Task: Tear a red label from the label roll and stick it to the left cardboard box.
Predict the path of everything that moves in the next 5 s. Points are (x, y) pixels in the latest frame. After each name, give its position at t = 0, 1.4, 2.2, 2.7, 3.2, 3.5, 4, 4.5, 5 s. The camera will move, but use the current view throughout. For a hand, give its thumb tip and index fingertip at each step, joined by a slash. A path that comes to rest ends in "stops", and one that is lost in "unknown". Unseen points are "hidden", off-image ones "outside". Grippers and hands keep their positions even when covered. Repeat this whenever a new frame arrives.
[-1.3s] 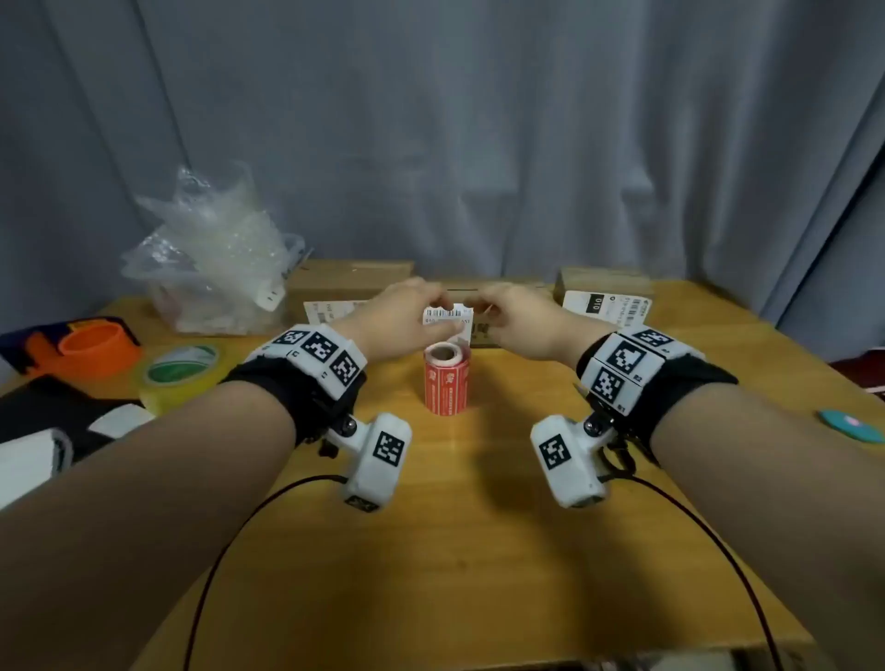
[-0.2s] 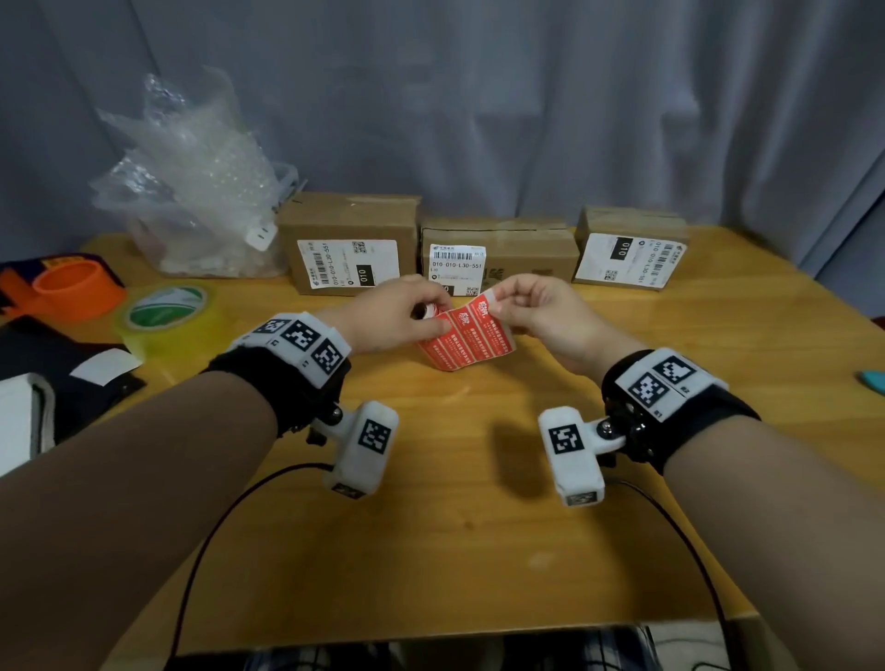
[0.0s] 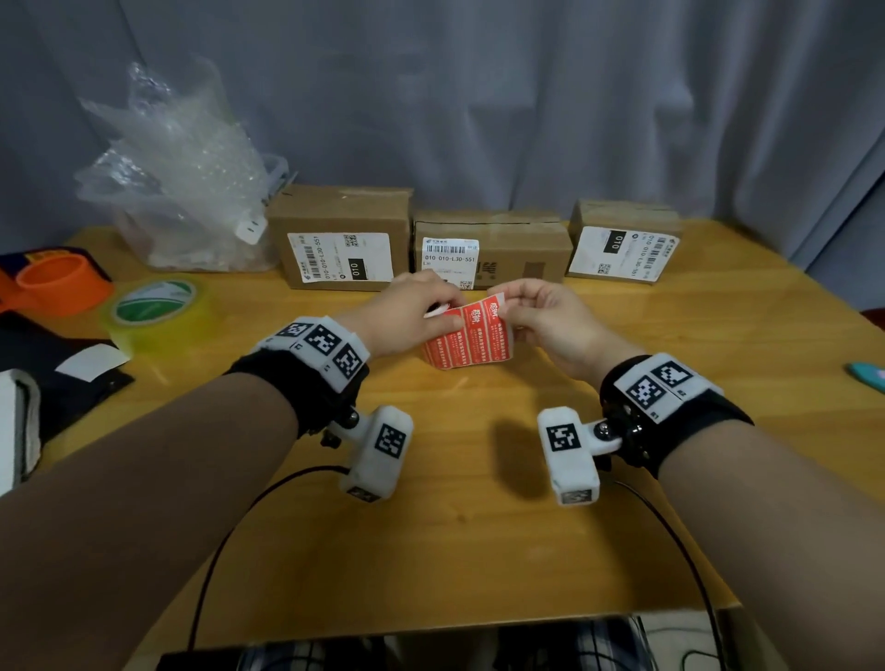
red label sticker: hidden hidden hidden hidden (482, 256) (563, 249) (541, 240) (469, 182) (418, 169)
left hand: (465, 322)/(469, 306) (436, 261)/(443, 267) (440, 249)/(448, 253) (458, 254)/(455, 260) (415, 240)/(417, 257) (403, 248)/(406, 263) (489, 264)/(488, 291) (476, 198)/(477, 211) (416, 178)/(415, 192)
right hand: (496, 307)/(488, 300) (461, 249)/(454, 244) (447, 248)/(450, 256) (461, 255)/(456, 261) (507, 248)/(505, 255) (578, 247)/(577, 255) (568, 225)/(563, 230) (476, 232)/(480, 225) (415, 162)/(434, 142)

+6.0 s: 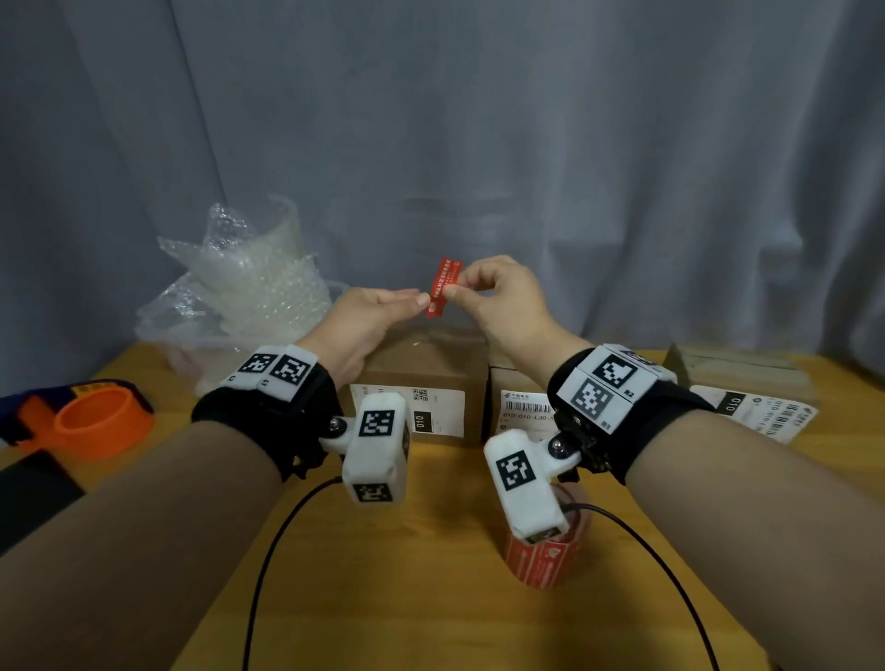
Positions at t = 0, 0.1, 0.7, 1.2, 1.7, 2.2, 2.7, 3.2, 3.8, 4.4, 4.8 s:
red label sticker: (444, 286) (442, 280) (461, 310) (449, 329) (435, 353) (433, 352) (435, 353) stops
left hand: (432, 296)/(432, 298) (425, 289)/(429, 294) (432, 348)/(428, 325) (425, 348)/(426, 333) (422, 347)/(423, 330) (433, 349)/(428, 331) (443, 364)/(427, 332) (443, 367)/(427, 333) (442, 377)/(437, 367) (441, 401)/(438, 378) (441, 396)/(440, 377)
right hand: (442, 285)/(451, 290) (441, 279)/(451, 285) (464, 307)/(470, 310) (450, 323)/(459, 331) (438, 360)/(461, 343) (436, 362)/(445, 356) (434, 355)/(441, 350) (429, 355)/(442, 354) (441, 335)/(442, 333) (432, 349)/(442, 339) (432, 349)/(441, 340)

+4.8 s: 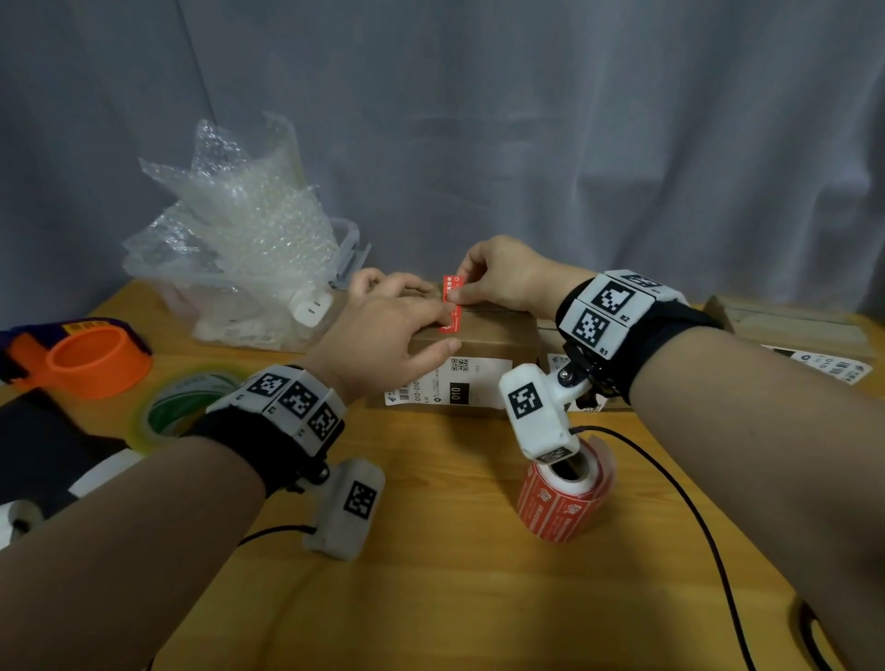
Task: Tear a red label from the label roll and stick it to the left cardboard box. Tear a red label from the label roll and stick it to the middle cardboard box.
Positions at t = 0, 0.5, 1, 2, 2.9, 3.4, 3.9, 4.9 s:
red label roll: (561, 493) (561, 493) (561, 493) (561, 493) (561, 493) (561, 493) (567, 510) (559, 502)
left hand: (457, 342)/(455, 323) (457, 329)/(453, 319) (432, 306)/(432, 276) (427, 308)/(429, 277) (426, 305)/(426, 273) (473, 279)/(485, 261) (607, 517)/(607, 442) (603, 481)/(583, 447)
right hand: (446, 293)/(456, 283) (472, 251)/(463, 243) (463, 322)/(441, 300) (463, 319)/(444, 301) (449, 328)/(435, 301) (573, 309)/(532, 293) (609, 512)/(579, 404) (661, 452)/(658, 466)

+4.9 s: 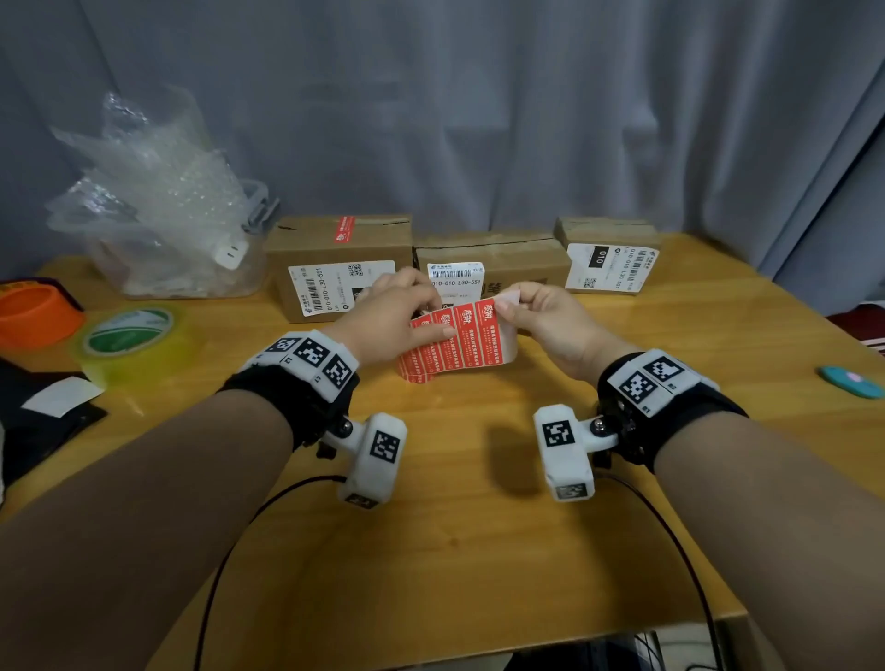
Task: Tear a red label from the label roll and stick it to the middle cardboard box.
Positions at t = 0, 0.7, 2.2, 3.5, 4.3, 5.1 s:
red label sticker: hidden hidden hidden (529, 253) (458, 231) (506, 171)
left hand: (454, 329)/(446, 315) (491, 294)/(487, 296) (458, 265)/(463, 269) (465, 291)/(458, 301) (454, 241)/(456, 252) (490, 177)/(492, 186)
right hand: (493, 304)/(489, 311) (506, 284)/(496, 290) (461, 264)/(464, 271) (559, 239)/(553, 242) (471, 265)/(466, 250) (506, 174)/(506, 179)

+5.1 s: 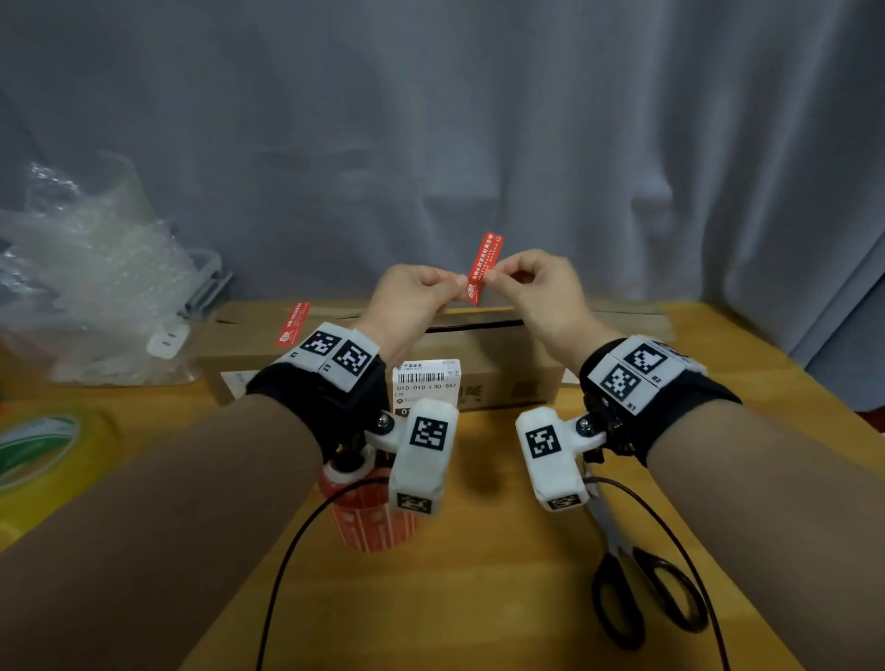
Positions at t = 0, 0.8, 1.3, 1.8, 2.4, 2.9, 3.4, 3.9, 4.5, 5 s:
red label sticker: (484, 267) (475, 317) (466, 335) (463, 336) stops
left hand: (465, 274)/(469, 281) (456, 370)/(451, 337) (456, 371)/(451, 337) (454, 371)/(449, 338) (454, 371)/(448, 339) (451, 370)/(447, 341) (452, 369)/(445, 342) (450, 366)/(436, 348) (449, 366)/(445, 337) (446, 365)/(449, 333)
right hand: (486, 267)/(485, 273) (474, 319)/(484, 320) (466, 339)/(487, 330) (461, 346)/(475, 336) (478, 367)/(462, 352) (481, 358)/(456, 341) (463, 337)/(452, 318) (478, 370)/(458, 347) (461, 335)/(457, 316) (463, 345)/(454, 328)

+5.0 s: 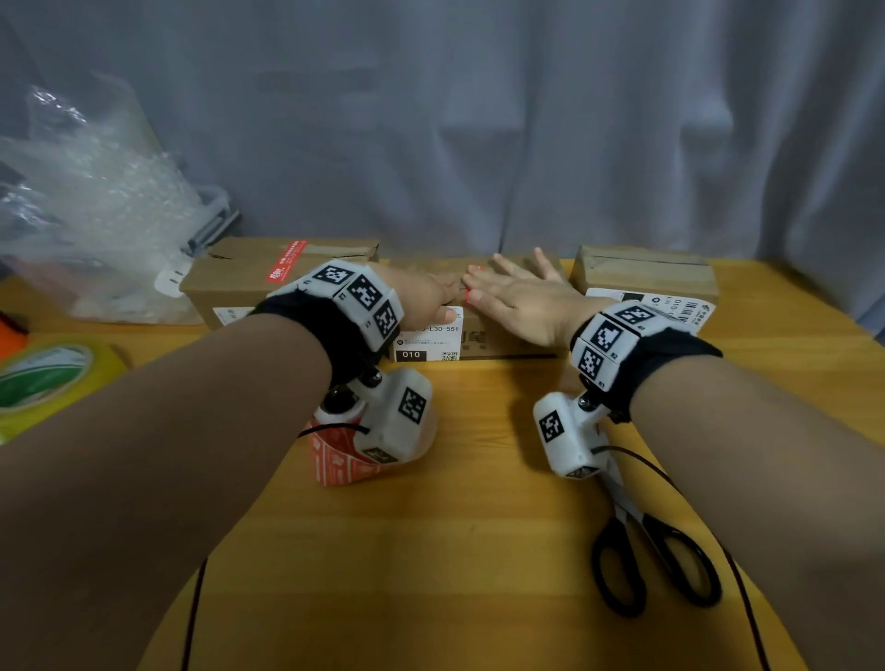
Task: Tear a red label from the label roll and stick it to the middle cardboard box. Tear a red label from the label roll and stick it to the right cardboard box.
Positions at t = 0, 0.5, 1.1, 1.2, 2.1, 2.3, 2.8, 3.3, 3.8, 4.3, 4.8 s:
red label roll: (348, 439) (348, 439) (348, 439) (348, 439) (354, 455) (348, 456) (347, 454) (347, 456) (344, 457) (350, 455) (358, 452)
left hand: (453, 312)/(460, 280) (461, 308)/(446, 302) (416, 315)/(420, 299) (401, 351)/(404, 332) (405, 395)/(410, 398) (403, 381)/(410, 380) (394, 370)/(407, 366) (404, 376)/(410, 371) (397, 375)/(409, 377) (412, 390)/(391, 348) (418, 383)/(407, 341)
right hand: (472, 291)/(466, 275) (498, 306)/(481, 292) (457, 349)/(450, 320) (426, 383)/(426, 340) (451, 384)/(458, 384) (459, 366)/(470, 349) (413, 368)/(415, 364) (406, 375)/(414, 370) (401, 377)/(402, 371) (412, 376)/(412, 376) (423, 371)/(419, 374)

